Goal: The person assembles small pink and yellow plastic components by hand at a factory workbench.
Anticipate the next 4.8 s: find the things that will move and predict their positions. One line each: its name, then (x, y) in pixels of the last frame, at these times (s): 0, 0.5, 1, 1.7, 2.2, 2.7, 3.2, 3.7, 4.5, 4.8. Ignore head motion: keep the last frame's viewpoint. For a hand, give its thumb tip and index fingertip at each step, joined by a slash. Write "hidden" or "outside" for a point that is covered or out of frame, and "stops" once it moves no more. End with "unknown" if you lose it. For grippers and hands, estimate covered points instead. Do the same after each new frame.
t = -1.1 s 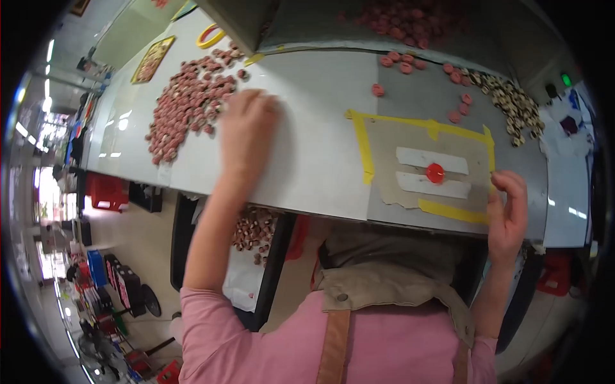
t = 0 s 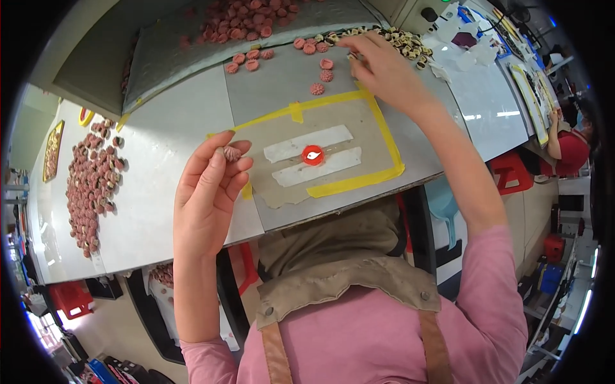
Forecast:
pink plastic cap: (232, 153) (288, 162) (278, 163) (278, 164) (289, 163) (306, 166) (316, 181) (317, 182) hidden hidden
yellow and dark plastic insert: hidden (366, 123) (359, 123) (311, 153) (317, 152) (314, 164) (324, 181) (324, 180) hidden hidden
pink plastic cap: (327, 76) (327, 76) (327, 76) (327, 76) (327, 76) (327, 76) (327, 76) (327, 76) (327, 76) (316, 91)
yellow and dark plastic insert: (404, 82) (404, 82) (404, 82) (404, 82) (404, 82) (404, 82) (404, 82) (404, 82) (404, 82) (389, 77)
left hand: (216, 154)/(232, 136) (275, 165)/(287, 142) (262, 170)/(274, 143) (260, 170)/(270, 142) (271, 168)/(283, 147) (296, 169)/(304, 149) (309, 180)/(298, 142) (322, 186)/(304, 146) (151, 124)/(146, 108) (318, 93)/(325, 76)
right hand: (359, 63)/(351, 49) (380, 132)/(374, 118) (372, 128)/(367, 116) (321, 159)/(315, 147) (330, 158)/(319, 147) (325, 171)/(319, 155) (321, 196)/(319, 167) (322, 186)/(319, 165) (409, 119)/(406, 112) (403, 84)/(404, 76)

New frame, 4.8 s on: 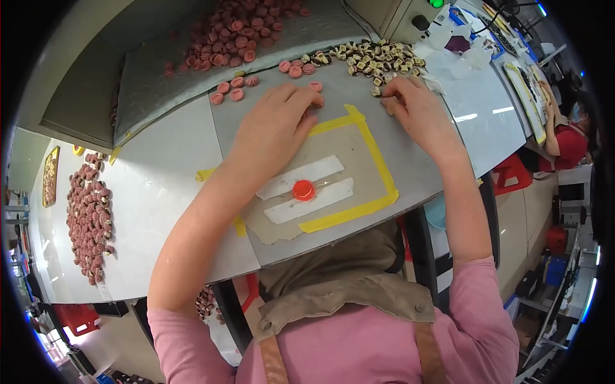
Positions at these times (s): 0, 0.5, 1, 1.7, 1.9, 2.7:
pink plastic cap: (304, 118) (282, 156) (258, 201) (254, 209) (254, 208) (260, 205)
yellow and dark plastic insert: (378, 92) (351, 159) (363, 145) (382, 158) (382, 160) (354, 173)
left hand: (304, 120)/(310, 101) (228, 169)/(236, 151) (242, 212)/(249, 182) (237, 223)/(247, 194) (236, 222)/(245, 193) (237, 219)/(250, 190)
right hand: (393, 99)/(393, 91) (360, 165)/(353, 146) (368, 153)/(363, 140) (386, 169)/(387, 150) (388, 168)/(389, 146) (363, 179)/(354, 168)

